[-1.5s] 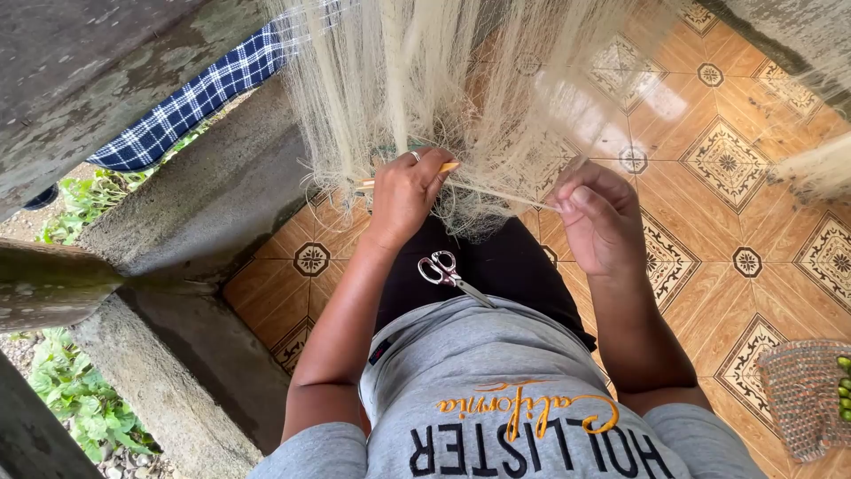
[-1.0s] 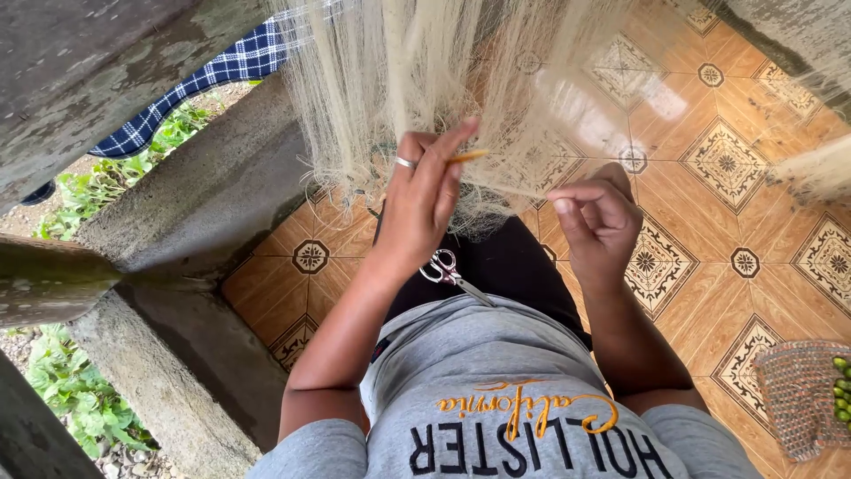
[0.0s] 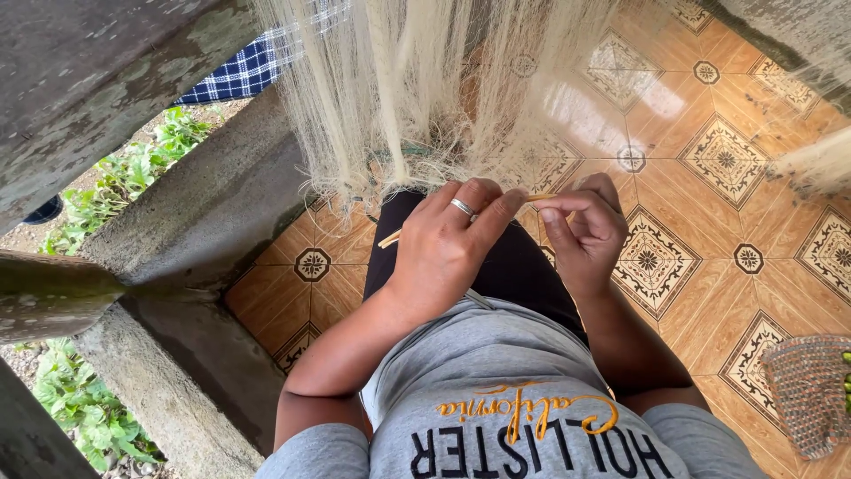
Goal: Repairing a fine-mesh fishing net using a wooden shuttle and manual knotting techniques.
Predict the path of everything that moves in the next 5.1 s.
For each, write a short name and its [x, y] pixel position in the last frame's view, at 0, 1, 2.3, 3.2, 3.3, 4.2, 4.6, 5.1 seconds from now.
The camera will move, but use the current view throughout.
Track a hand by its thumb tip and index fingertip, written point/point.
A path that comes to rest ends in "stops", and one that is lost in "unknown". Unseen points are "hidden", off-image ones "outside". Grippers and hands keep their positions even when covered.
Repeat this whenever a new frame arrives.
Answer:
yellow wooden netting shuttle: [465, 217] [516, 209] [539, 273] [527, 250] [527, 250] [442, 216] [483, 233] [474, 201]
pale fine-mesh fishing net: [439, 93] [443, 90] [428, 109] [431, 87] [432, 86] [430, 98] stops
left hand: [503, 200]/[520, 194] [560, 201]/[576, 197] [554, 255]/[534, 208] [540, 230]/[509, 203] [536, 232]/[508, 210] [412, 206]/[417, 197] [531, 249]/[526, 201] [509, 193]/[533, 173]
right hand: [541, 206]/[539, 200] [529, 211]/[534, 216] [568, 204]/[561, 208] [558, 215]/[548, 221] [555, 213]/[543, 218] [561, 188]/[551, 189] [562, 195]/[553, 193] [556, 211]/[550, 207]

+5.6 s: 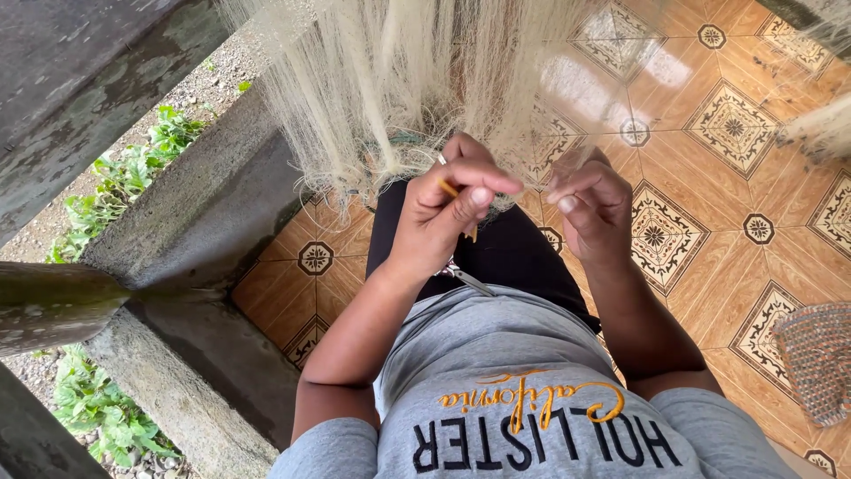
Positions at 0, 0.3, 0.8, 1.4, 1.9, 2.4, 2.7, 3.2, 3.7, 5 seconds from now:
yellow wooden netting shuttle: [460, 206] [472, 229] [472, 232] [470, 230] [467, 200] [471, 206] [474, 211] [488, 235] [488, 216] [498, 238]
left hand: [487, 185]/[516, 179] [500, 212]/[520, 212] [529, 216]/[531, 195] [526, 214]/[526, 213] [515, 174]/[516, 168] [525, 188]/[522, 184] [529, 192]/[527, 189] [545, 223]/[546, 215] [537, 211]/[534, 206] [534, 228]/[537, 217]
right hand: [560, 199]/[556, 200] [554, 203]/[551, 200] [548, 209]/[546, 203] [545, 210]/[544, 205] [548, 204]/[541, 203] [559, 200]/[550, 195] [572, 206]/[554, 196] [556, 197]/[546, 187] [560, 200]/[550, 195] [540, 206]/[534, 194]

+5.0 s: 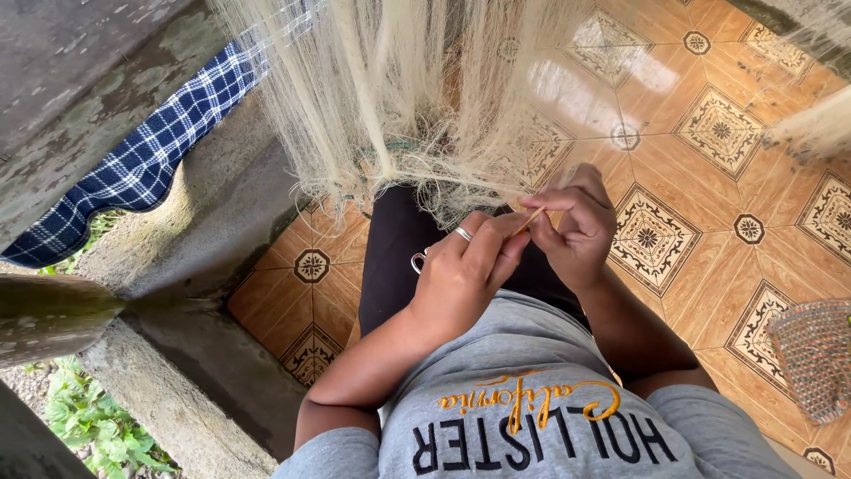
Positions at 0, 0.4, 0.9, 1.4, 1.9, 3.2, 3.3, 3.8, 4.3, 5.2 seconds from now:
yellow wooden netting shuttle: [489, 243] [487, 236] [483, 229] [473, 219] [490, 214] [445, 253] [451, 243] [471, 246] [444, 247] [440, 206]
pale fine-mesh fishing net: [415, 93] [416, 92] [422, 90] [419, 90] [419, 97] [413, 103] [414, 103] [415, 105] [412, 109] [415, 113]
left hand: [524, 232]/[527, 221] [517, 221]/[519, 206] [515, 223]/[513, 212] [509, 217]/[519, 207] [532, 219]/[553, 201] [409, 267]/[414, 255] [418, 245]/[422, 234] [453, 242]/[454, 234] [410, 234]/[406, 229] [388, 194]/[387, 193]
right hand: [529, 211]/[523, 200] [530, 206]/[529, 204] [525, 207]/[527, 206] [522, 219]/[528, 216] [519, 222]/[524, 218] [523, 215]/[516, 210] [522, 216]/[514, 212] [527, 218]/[519, 213] [534, 215]/[523, 216] [553, 202]/[543, 206]

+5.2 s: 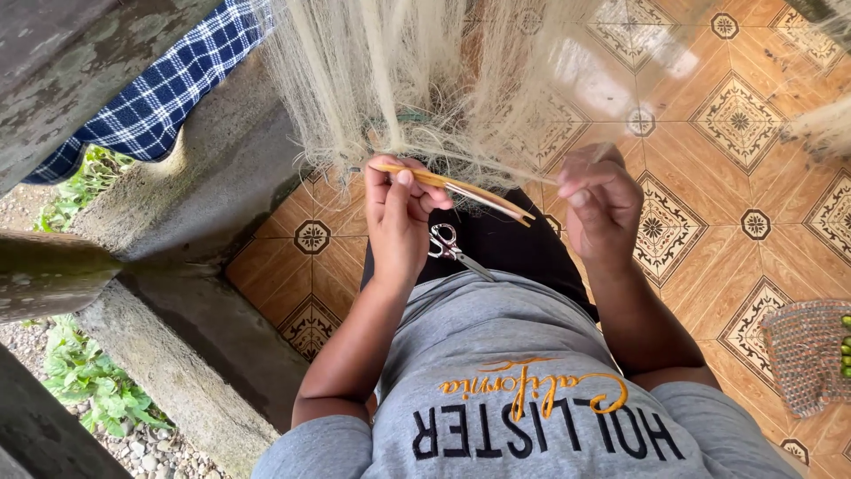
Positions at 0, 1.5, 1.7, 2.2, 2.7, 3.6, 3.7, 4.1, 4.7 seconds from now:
yellow wooden netting shuttle: [453, 186] [453, 222] [469, 259] [451, 256] [443, 236] [441, 240] [441, 241] [445, 232] [462, 229]
left hand: [400, 170]/[398, 169] [477, 222]/[477, 179] [518, 271]/[516, 249] [471, 252]/[499, 273] [463, 214]/[487, 229] [461, 217]/[485, 227] [463, 217]/[484, 226] [464, 212]/[483, 222] [488, 213]/[501, 230]
right hand: [574, 189]/[562, 193] [568, 173]/[561, 169] [569, 170]/[560, 166] [576, 169]/[563, 166] [559, 175]/[550, 169] [564, 189]/[555, 178] [567, 184]/[555, 178] [560, 183]/[550, 180] [548, 185]/[540, 180]

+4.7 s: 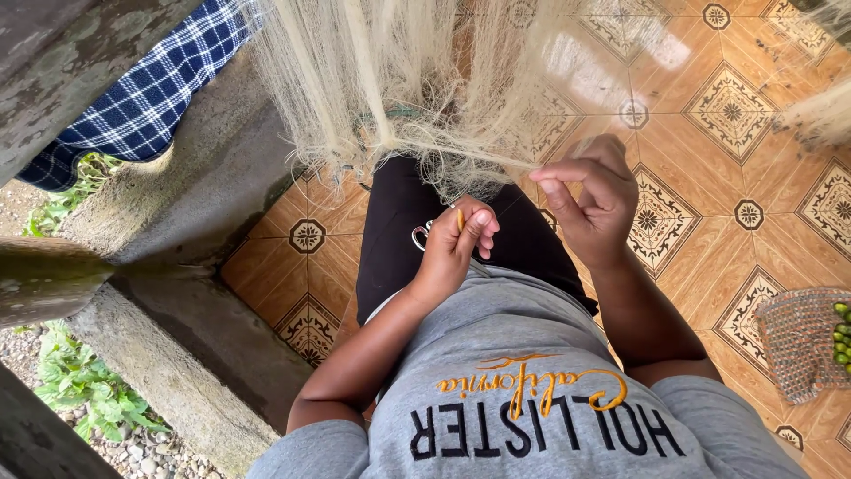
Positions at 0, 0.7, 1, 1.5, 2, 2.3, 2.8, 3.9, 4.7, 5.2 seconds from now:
yellow wooden netting shuttle: [457, 226] [430, 225] [455, 215] [449, 208] [450, 202] [451, 196] [439, 198] [467, 207] [463, 214] [442, 222]
pale fine-mesh fishing net: [420, 80] [425, 79] [417, 84] [411, 86] [410, 86] [408, 80] [407, 67] [427, 53] [423, 58] [420, 69]
left hand: [483, 210]/[497, 227] [466, 202]/[477, 193] [521, 215]/[507, 177] [508, 192]/[511, 184] [505, 196]/[503, 182] [515, 190]/[504, 184] [507, 193]/[495, 168] [536, 191]/[531, 180] [535, 194]/[534, 186] [497, 200]/[492, 195]
right hand: [543, 180]/[535, 175] [567, 180]/[537, 160] [546, 194]/[515, 162] [530, 187]/[519, 153] [533, 185]/[521, 152] [527, 188]/[517, 156] [531, 179]/[516, 151] [546, 181]/[531, 171] [545, 183]/[543, 176] [568, 168]/[564, 167]

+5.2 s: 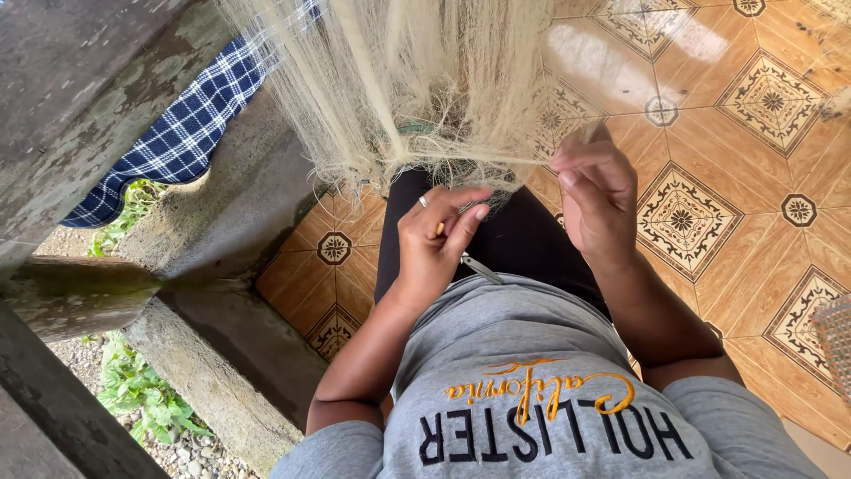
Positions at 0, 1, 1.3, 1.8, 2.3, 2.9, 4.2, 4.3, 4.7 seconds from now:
yellow wooden netting shuttle: [437, 229] [530, 453] [507, 396] [479, 324] [481, 172] [466, 172] [427, 152] [432, 155] [439, 145]
pale fine-mesh fishing net: [410, 87] [422, 129] [410, 138] [397, 132] [418, 79] [413, 89] [430, 13] stops
left hand: [489, 205]/[484, 202] [543, 475]/outside [544, 420]/[604, 396] [530, 373]/[529, 338] [530, 160]/[524, 156] [514, 155]/[512, 153] [443, 124]/[452, 131] [449, 125]/[457, 130] [457, 119]/[465, 125]
right hand: [559, 171]/[555, 170] [582, 183]/[587, 168] [579, 181]/[586, 162] [567, 197]/[588, 184] [588, 190]/[583, 141] [578, 187]/[562, 157] [551, 123]/[530, 87] [547, 121]/[533, 73] [546, 126]/[528, 111]

